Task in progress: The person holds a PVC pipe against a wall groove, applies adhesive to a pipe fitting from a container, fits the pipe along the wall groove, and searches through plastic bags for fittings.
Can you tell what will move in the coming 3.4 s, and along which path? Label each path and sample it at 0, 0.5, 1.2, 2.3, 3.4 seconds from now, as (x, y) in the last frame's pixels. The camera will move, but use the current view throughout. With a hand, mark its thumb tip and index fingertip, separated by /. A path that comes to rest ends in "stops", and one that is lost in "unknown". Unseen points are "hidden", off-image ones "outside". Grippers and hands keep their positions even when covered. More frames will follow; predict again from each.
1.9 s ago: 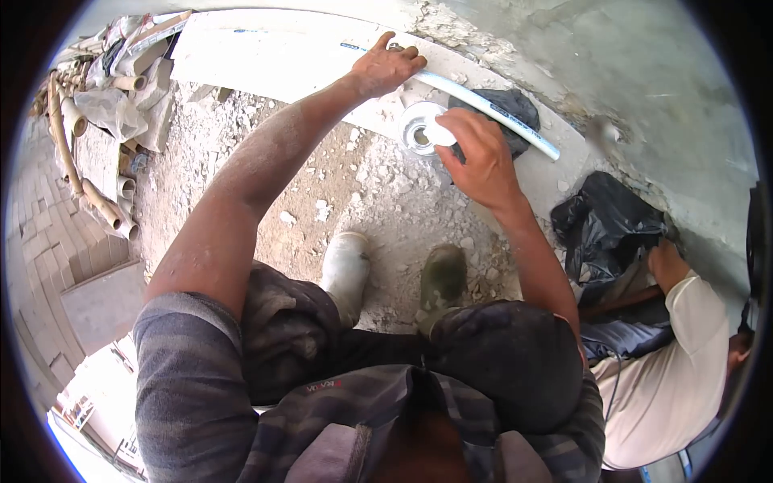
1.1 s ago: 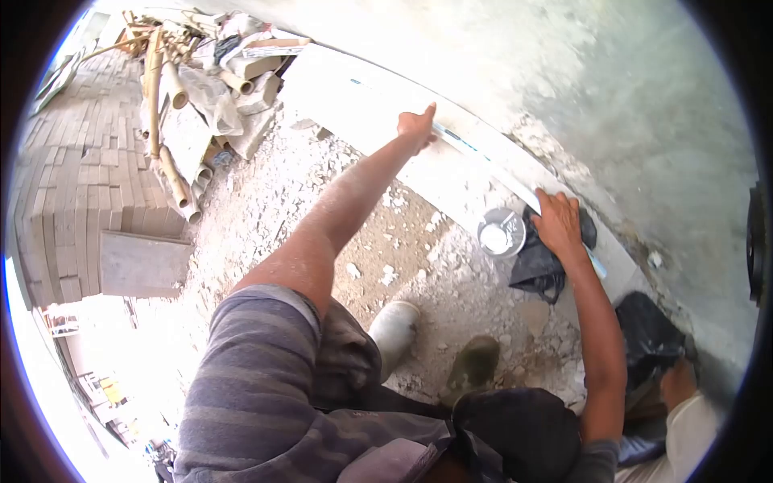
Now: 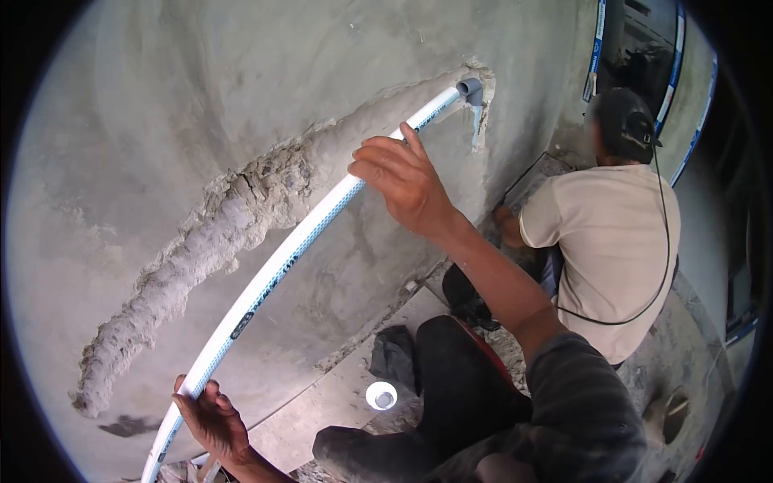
white and blue PVC pipe: (268, 278) (279, 252) (253, 215) (255, 208) (260, 196)
left hand: (173, 397)/(182, 372) (184, 358)/(197, 338) (157, 286)/(169, 281) (84, 385)/(90, 387) (86, 373)/(84, 358)
right hand: (376, 173)/(360, 170) (403, 144)/(387, 139) (397, 131)/(380, 120) (396, 124)/(388, 111) (397, 119)/(399, 111)

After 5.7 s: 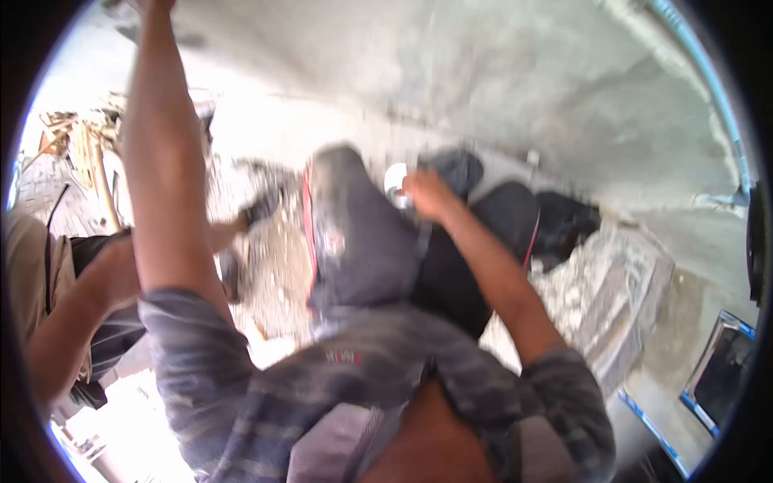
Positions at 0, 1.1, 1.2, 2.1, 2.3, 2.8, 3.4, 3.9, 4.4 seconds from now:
white and blue PVC pipe: (688, 46) outside outside outside outside outside stops
white cap with glue applicator: (407, 187) hidden hidden (752, 248) (750, 266) hidden (739, 246) hidden hidden

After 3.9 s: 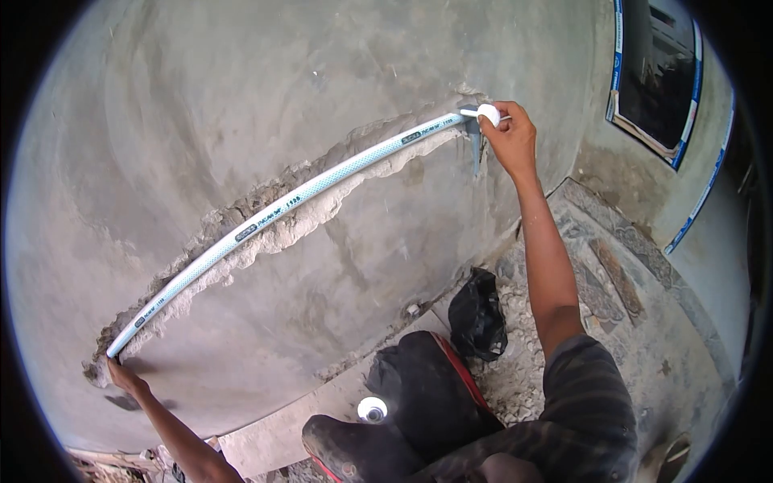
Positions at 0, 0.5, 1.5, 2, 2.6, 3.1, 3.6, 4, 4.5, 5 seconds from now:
white and blue PVC pipe: (266, 216) (267, 213) (269, 212) (199, 247) (187, 233) (176, 221) (176, 221) hidden hidden hidden
white cap with glue applicator: (488, 115) (488, 98) (490, 106) (508, 118) (363, 403) (371, 416) stops
left hand: (108, 357)/(109, 350) (108, 357)/(107, 349) (110, 358)/(108, 349) (108, 352)/(111, 349) (165, 401)/(143, 408) (368, 433)/(345, 406) (374, 426)/(357, 402) (380, 427)/(359, 402) stops
right hand: (486, 118)/(496, 108) (486, 102)/(493, 86) (498, 109)/(485, 98) (506, 133)/(500, 112) (364, 403)/(351, 402) (375, 416)/(368, 419) (376, 421)/(368, 416) (377, 421)/(370, 414) (380, 420)/(375, 416) (378, 421)/(370, 411)

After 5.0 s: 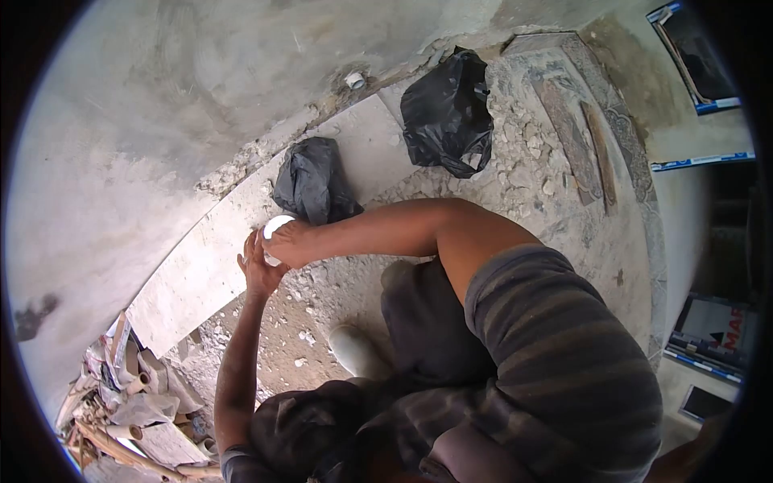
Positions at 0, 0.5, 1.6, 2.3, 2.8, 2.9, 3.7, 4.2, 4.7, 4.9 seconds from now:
dark grey plastic bag: (313, 181) (313, 181) (329, 168) (309, 176) (349, 153) stops
black plastic bag: (448, 112) (448, 112) (448, 112) (448, 112) (447, 113) (443, 112) (434, 124) (445, 149) (436, 162) (439, 164)
left hand: (294, 262)/(261, 228) (288, 266)/(259, 230) (278, 215)/(265, 189) (324, 249)/(331, 222) (353, 263)/(361, 229) (369, 238)/(381, 199) (411, 108)/(398, 92) (432, 133)/(425, 101) (398, 120)/(389, 103) (407, 123)/(396, 104)
right hand: (289, 257)/(277, 240) (287, 257)/(281, 239) (383, 131)/(379, 120) (343, 182)/(330, 176) (478, 105)/(471, 96) (455, 137)/(444, 122) (441, 176)/(430, 168) (409, 133)/(401, 125) (441, 160)/(428, 151) (443, 152)/(434, 143)

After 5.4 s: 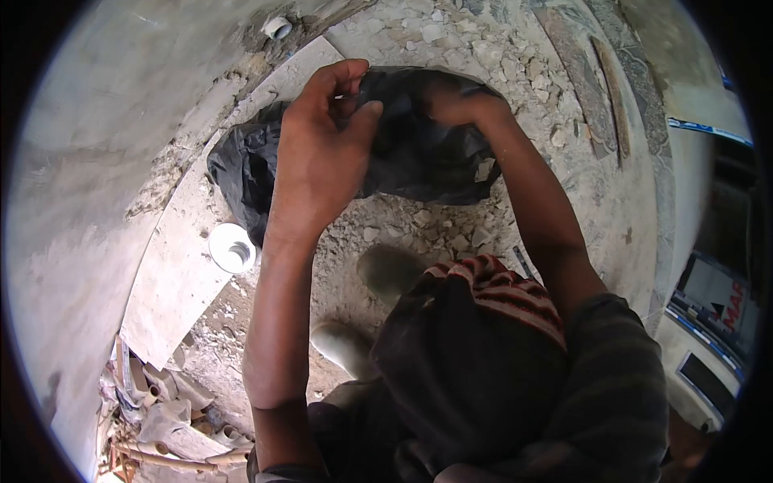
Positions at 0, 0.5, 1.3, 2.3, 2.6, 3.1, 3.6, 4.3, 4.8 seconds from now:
dark grey plastic bag: (250, 163) (243, 186) (241, 195) (225, 202) (175, 251) (247, 193) (253, 190) (244, 177) (240, 179)
black plastic bag: (425, 135) (367, 144) (383, 158) (364, 181) stops
grey PVC pipe fitting: hidden hidden (244, 190) (245, 206) (214, 282) (133, 289) (242, 277) hidden hidden
left hand: (374, 108)/(357, 72) (248, 256)/(236, 236) (220, 229)/(212, 222) (221, 242)/(206, 216) (242, 287)/(222, 242) (154, 285)/(137, 261) (264, 284)/(268, 278) (255, 239)/(256, 226) (202, 247)/(199, 235)
right hand: (427, 105)/(420, 101) (414, 226)/(397, 219) (411, 146)/(408, 119) (266, 198)/(261, 179) (257, 249)/(213, 233) (286, 173)/(241, 147) (248, 108)/(237, 96) (267, 195)/(224, 162) (280, 109)/(259, 100)

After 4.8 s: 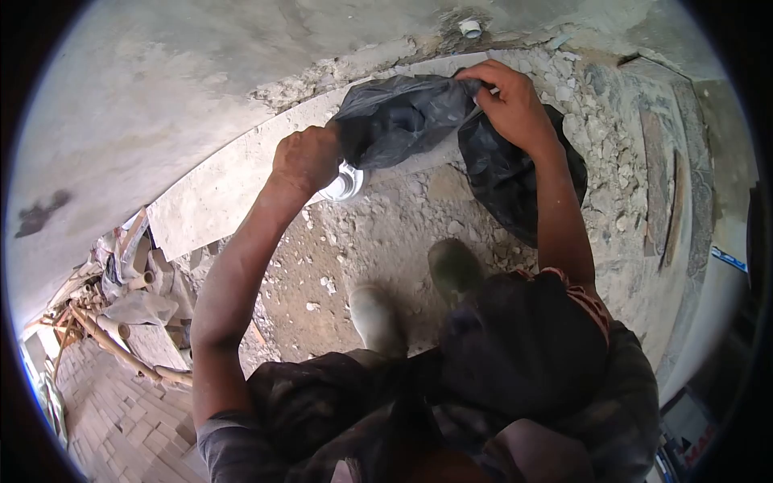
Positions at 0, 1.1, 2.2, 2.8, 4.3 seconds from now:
dark grey plastic bag: (401, 118) (402, 132) (446, 257) (604, 164) hidden
black plastic bag: (513, 171) (513, 171) (513, 171) (514, 149) (497, 142)
grey PVC pipe fitting: hidden (354, 152) (426, 279) hidden (481, 191)
left hand: (328, 153)/(329, 143) (387, 170)/(345, 141) (434, 291)/(449, 270) (509, 212)/(520, 185) (498, 202)/(520, 166)
right hand: (477, 87)/(464, 71) (451, 129)/(442, 116) (467, 263)/(434, 232) (650, 187)/(634, 159) (485, 167)/(476, 157)

